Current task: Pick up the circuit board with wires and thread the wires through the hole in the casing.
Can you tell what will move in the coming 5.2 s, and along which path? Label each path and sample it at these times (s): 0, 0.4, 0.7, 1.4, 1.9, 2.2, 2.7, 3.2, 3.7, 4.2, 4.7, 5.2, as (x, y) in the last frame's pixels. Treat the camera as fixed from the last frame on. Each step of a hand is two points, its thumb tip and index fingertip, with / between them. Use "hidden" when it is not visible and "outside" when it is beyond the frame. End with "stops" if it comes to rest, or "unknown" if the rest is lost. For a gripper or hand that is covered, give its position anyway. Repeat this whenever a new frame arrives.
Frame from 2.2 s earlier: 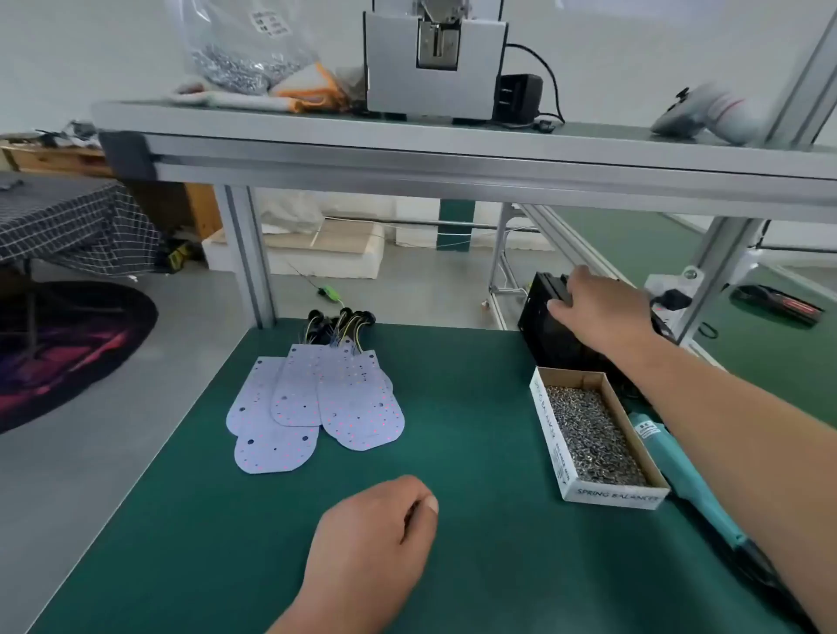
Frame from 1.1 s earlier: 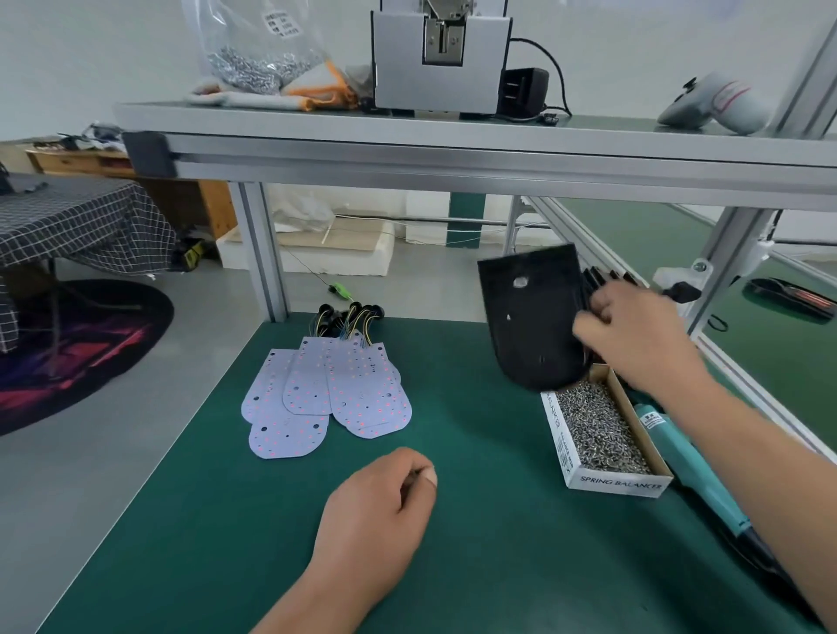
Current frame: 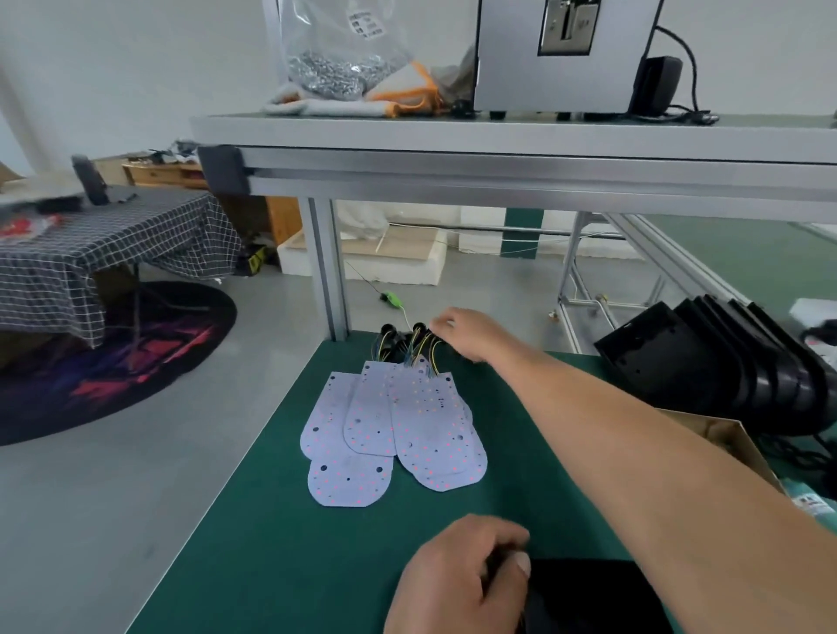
black plastic casing: (588, 601) (585, 624) outside outside outside outside outside outside outside outside outside outside
white LED circuit board with cable: (435, 425) (443, 435) (467, 448) outside outside outside outside outside outside outside outside outside
left hand: (523, 567)/(530, 529) (524, 569)/(531, 532) (513, 546)/(516, 528) (585, 623)/(572, 600) (353, 512)/(365, 494) (472, 490)/(475, 479) (584, 508)/(566, 524) (574, 516)/(573, 534) (518, 495)/(543, 487) (529, 541)/(523, 497) (530, 546)/(521, 539) (564, 534)/(555, 534)
right hand: (428, 321)/(439, 321) (477, 342)/(481, 339) (565, 354)/(574, 331) (682, 535)/(683, 535) (694, 453)/(697, 465) (607, 489)/(617, 499) (611, 487)/(614, 490) outside (664, 632)/(653, 588) (647, 625)/(645, 631) (671, 607)/(630, 603) (644, 592)/(631, 580)

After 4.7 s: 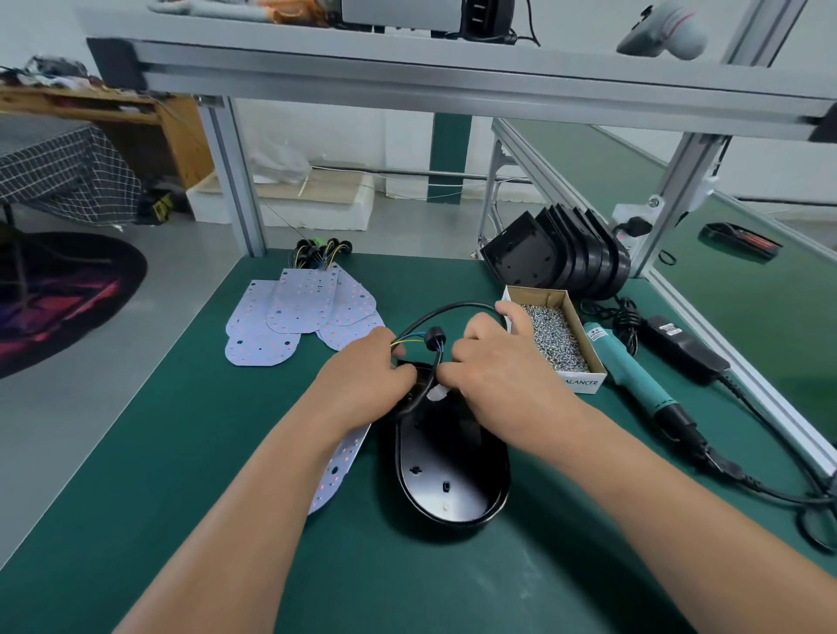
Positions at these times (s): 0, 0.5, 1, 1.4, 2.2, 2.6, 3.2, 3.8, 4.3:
black plastic casing: (450, 454) (464, 440) (477, 434) (485, 423) (494, 419) (486, 420) (486, 422) (500, 391) (478, 408)
white LED circuit board with cable: (340, 464) (354, 469) (356, 469) (348, 470) (358, 479) (360, 471) (366, 475) (366, 483) (356, 473)
left hand: (405, 365)/(399, 362) (424, 348)/(420, 352) (431, 350)/(438, 329) (429, 345)/(455, 316) (441, 358)/(405, 303) (432, 365)/(409, 296) (425, 374)/(462, 350) (446, 374)/(461, 339) (425, 382)/(453, 336)
right hand: (491, 385)/(467, 386) (472, 374)/(465, 369) (453, 375)/(469, 361) (494, 371)/(473, 341) (490, 364)/(479, 376) (532, 368)/(508, 343) (476, 387)/(453, 356) (477, 363)/(474, 351) (548, 350)/(533, 327)

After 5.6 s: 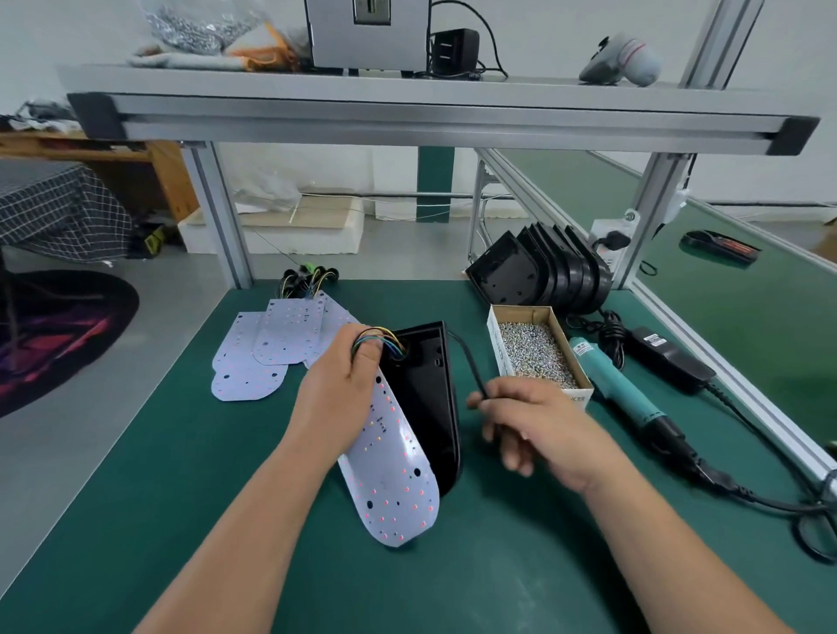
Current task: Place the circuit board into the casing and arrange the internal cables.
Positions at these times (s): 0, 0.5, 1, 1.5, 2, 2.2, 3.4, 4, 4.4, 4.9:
black plastic casing: (426, 399) (470, 422) (458, 350) (456, 336) (449, 346) (446, 368) (443, 379) stops
white LED circuit board with cable: (388, 464) (422, 496) (432, 504) (459, 515) (486, 501) (516, 492) (509, 497) (506, 495) (500, 487) (506, 486)
left hand: (370, 338)/(381, 343) (415, 360)/(412, 377) (405, 360)/(408, 367) (406, 338)/(439, 337) (415, 364)/(432, 339) (424, 364)/(438, 336) (431, 366)/(439, 347) (432, 366)/(440, 343) (427, 367)/(437, 343) (415, 364)/(428, 345)
right hand: (481, 413)/(472, 415) (489, 388)/(479, 386) (429, 371)/(454, 386) (415, 364)/(443, 383) (466, 369)/(436, 349) (447, 355)/(444, 346) (447, 364)/(433, 359) (450, 358)/(442, 353) (443, 351)/(445, 353) (448, 365)/(446, 357)

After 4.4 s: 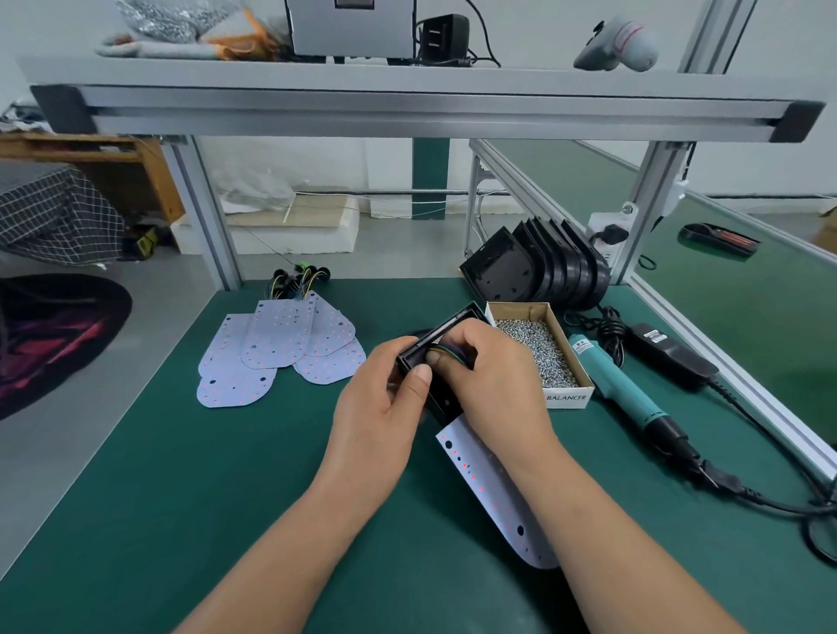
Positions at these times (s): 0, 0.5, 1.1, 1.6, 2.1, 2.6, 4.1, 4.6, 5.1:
black plastic casing: (441, 379) (440, 385) (474, 386) (454, 413) (458, 435) (446, 441) (467, 440) (463, 437) (435, 432)
white LED circuit board with cable: (497, 494) (503, 494) (515, 503) (516, 432) (501, 410) (486, 421) (471, 440) (468, 437) (419, 433)
left hand: (419, 370)/(429, 344) (407, 367)/(419, 346) (407, 374)/(419, 354) (418, 374)/(438, 358) (409, 371)/(436, 355) (452, 387)/(432, 358) (439, 382)/(436, 352) (442, 390)/(438, 362) (409, 378)/(433, 380)
right hand: (435, 353)/(437, 354) (440, 367)/(439, 358) (528, 460)/(558, 424) (543, 405)/(553, 401) (537, 389)/(544, 383) (505, 400)/(528, 401) (494, 373)/(488, 394) (479, 408)/(450, 390) (477, 385)/(472, 393)

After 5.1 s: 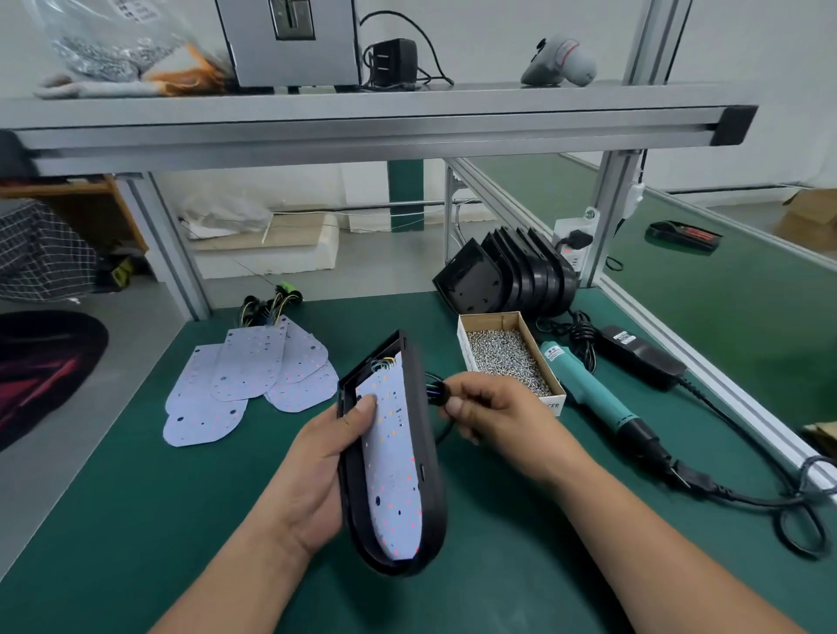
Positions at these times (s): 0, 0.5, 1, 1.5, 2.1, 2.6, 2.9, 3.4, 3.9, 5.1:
black plastic casing: (405, 455) (411, 466) (412, 464) (407, 465) (400, 468) (375, 477) (389, 489) (410, 476) (398, 481) (411, 482)
white LED circuit board with cable: (390, 457) (409, 465) (412, 463) (406, 465) (390, 464) (342, 420) (378, 491) (424, 504) (411, 501) (425, 498)
left hand: (376, 402)/(402, 401) (393, 405)/(417, 400) (387, 406)/(413, 394) (382, 395)/(413, 393) (353, 406)/(391, 389) (360, 414)/(407, 398) (378, 405)/(400, 388) (401, 437)/(389, 417) (395, 431)/(384, 415) (398, 440)/(388, 420)
right hand: (447, 403)/(442, 412) (436, 417)/(449, 421) (439, 411)/(446, 412) (435, 421)/(450, 436) (432, 406)/(425, 414) (437, 388)/(443, 404) (437, 387)/(431, 399) (435, 382)/(431, 397) (444, 389)/(440, 405) (443, 396)/(414, 386)

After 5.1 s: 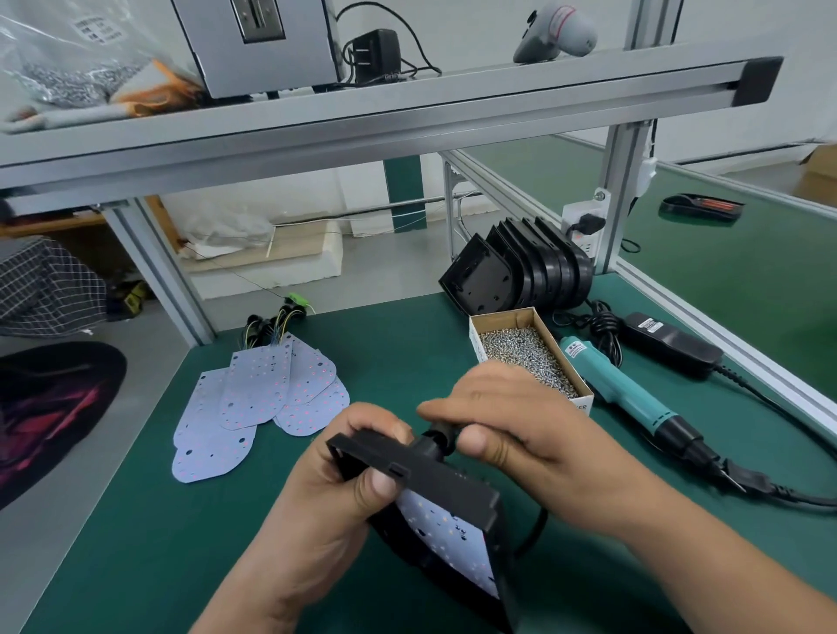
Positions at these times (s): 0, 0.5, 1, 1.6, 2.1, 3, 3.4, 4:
black plastic casing: (432, 523) (438, 531) (443, 532) (444, 531) (441, 531) (446, 532) (447, 533) (432, 510)
white LED circuit board with cable: (449, 539) (451, 555) (452, 556) (453, 555) (446, 547) (448, 545) (457, 554) (437, 507)
left hand: (412, 477)/(401, 449) (422, 491)/(414, 454) (418, 488)/(416, 455) (424, 465)/(420, 443) (418, 476)/(414, 451) unknown
right hand: (460, 419)/(427, 406) (454, 445)/(437, 433) (462, 458)/(436, 434) (456, 448)/(428, 426) (450, 454)/(431, 433) (464, 443)/(430, 425) (467, 451)/(446, 436) (482, 360)/(453, 386)

